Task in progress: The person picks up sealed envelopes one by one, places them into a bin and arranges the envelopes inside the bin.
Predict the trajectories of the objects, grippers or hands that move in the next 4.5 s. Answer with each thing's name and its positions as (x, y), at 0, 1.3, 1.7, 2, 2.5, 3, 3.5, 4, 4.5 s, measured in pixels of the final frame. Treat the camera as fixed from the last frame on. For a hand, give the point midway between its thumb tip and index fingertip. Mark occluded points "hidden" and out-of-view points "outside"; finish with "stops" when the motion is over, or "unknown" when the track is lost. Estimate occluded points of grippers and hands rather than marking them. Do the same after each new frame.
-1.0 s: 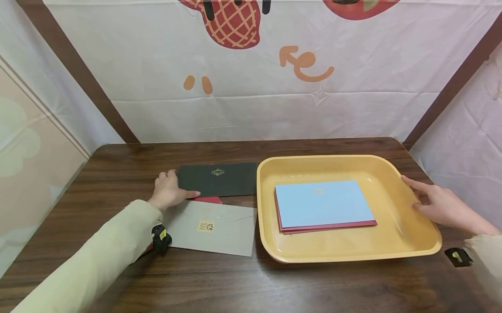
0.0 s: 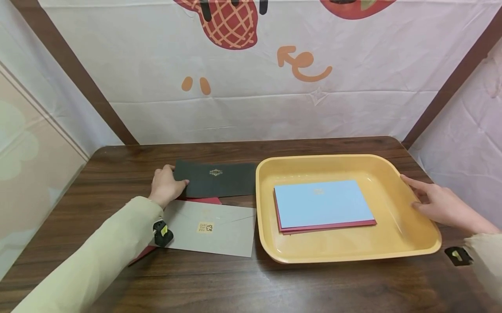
dark green envelope: (216, 180) (208, 156) (224, 157) (236, 158) (273, 177) (308, 189) (320, 199) stops
left hand: (170, 174) (154, 152) unknown

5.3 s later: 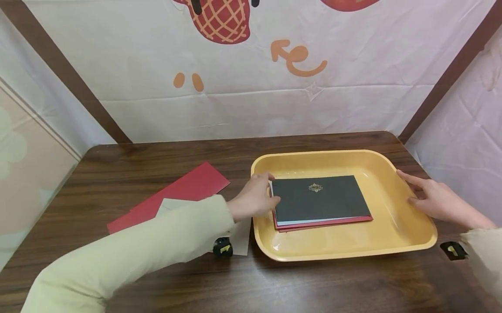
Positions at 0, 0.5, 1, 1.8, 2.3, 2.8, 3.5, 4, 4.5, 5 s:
gray envelope with gold sticker: (174, 206) (174, 206) (203, 228) (203, 215) (203, 211) (203, 212) (204, 212) (202, 210) (197, 199) (187, 172)
left hand: (265, 188) (225, 188) (195, 206) (189, 216) (188, 210) (166, 209) (161, 205) (153, 196) (142, 182) (122, 162)

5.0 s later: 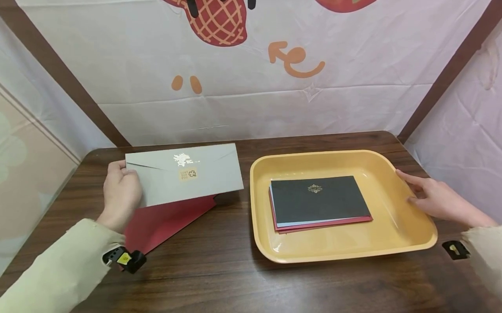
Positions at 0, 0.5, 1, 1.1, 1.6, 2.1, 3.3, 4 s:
gray envelope with gold sticker: (185, 175) (231, 180) (282, 185) (288, 188) (313, 192) (318, 196) (320, 200) (319, 200)
left hand: (120, 166) (169, 171) (227, 176) (236, 176) (264, 178) (270, 182) (272, 198) (269, 192)

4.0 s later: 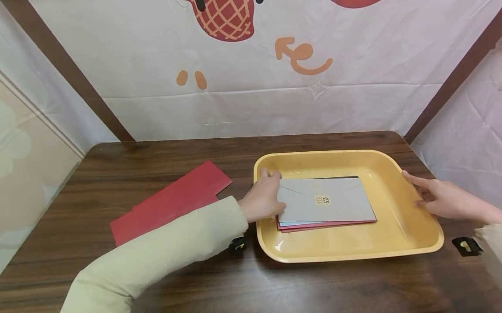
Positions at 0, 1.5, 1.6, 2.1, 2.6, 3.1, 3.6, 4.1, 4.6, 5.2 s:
red envelope: (165, 210) (166, 211) (166, 211) (179, 206) (190, 204) (194, 208) (196, 212) (208, 205) (203, 201) (204, 201)
red envelope: (198, 184) (200, 182) (200, 181) (208, 169) (201, 163) (193, 162) (190, 165) (169, 175) (143, 200) (180, 216)
left hand: (273, 191) (149, 218) (150, 218) (161, 215) (177, 209) (183, 206) (183, 198) (184, 200) (183, 204) (172, 198)

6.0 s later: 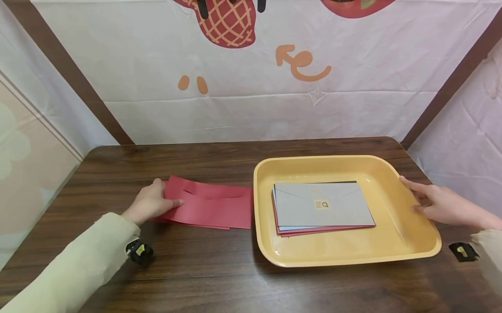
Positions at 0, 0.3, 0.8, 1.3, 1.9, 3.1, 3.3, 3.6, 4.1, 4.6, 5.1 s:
red envelope: (207, 203) (208, 197) (203, 192) (196, 177) (201, 173) (250, 182) (260, 185) (271, 188) (293, 193) (315, 192) (322, 199)
left hand: (164, 197) (161, 181) (150, 170) (141, 162) (146, 161) (198, 179) (207, 181) (222, 186) (246, 190) (266, 182) (276, 193)

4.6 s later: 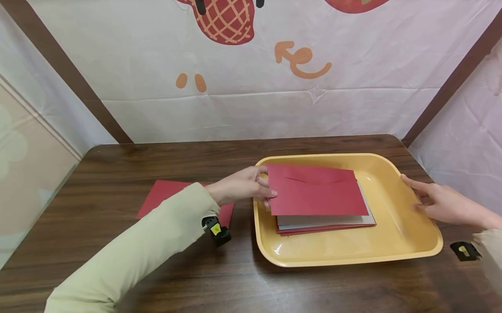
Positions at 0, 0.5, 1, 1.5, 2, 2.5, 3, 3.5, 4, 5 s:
red envelope: (315, 191) (322, 198) (322, 202) stops
red envelope: (165, 193) (165, 193) (165, 193) (165, 193) (165, 193) (165, 193) (165, 193) (190, 205) stops
left hand: (265, 181) (275, 192) (274, 188) (274, 196) (275, 202) (271, 189) (218, 179) (167, 188) (154, 197) (151, 198)

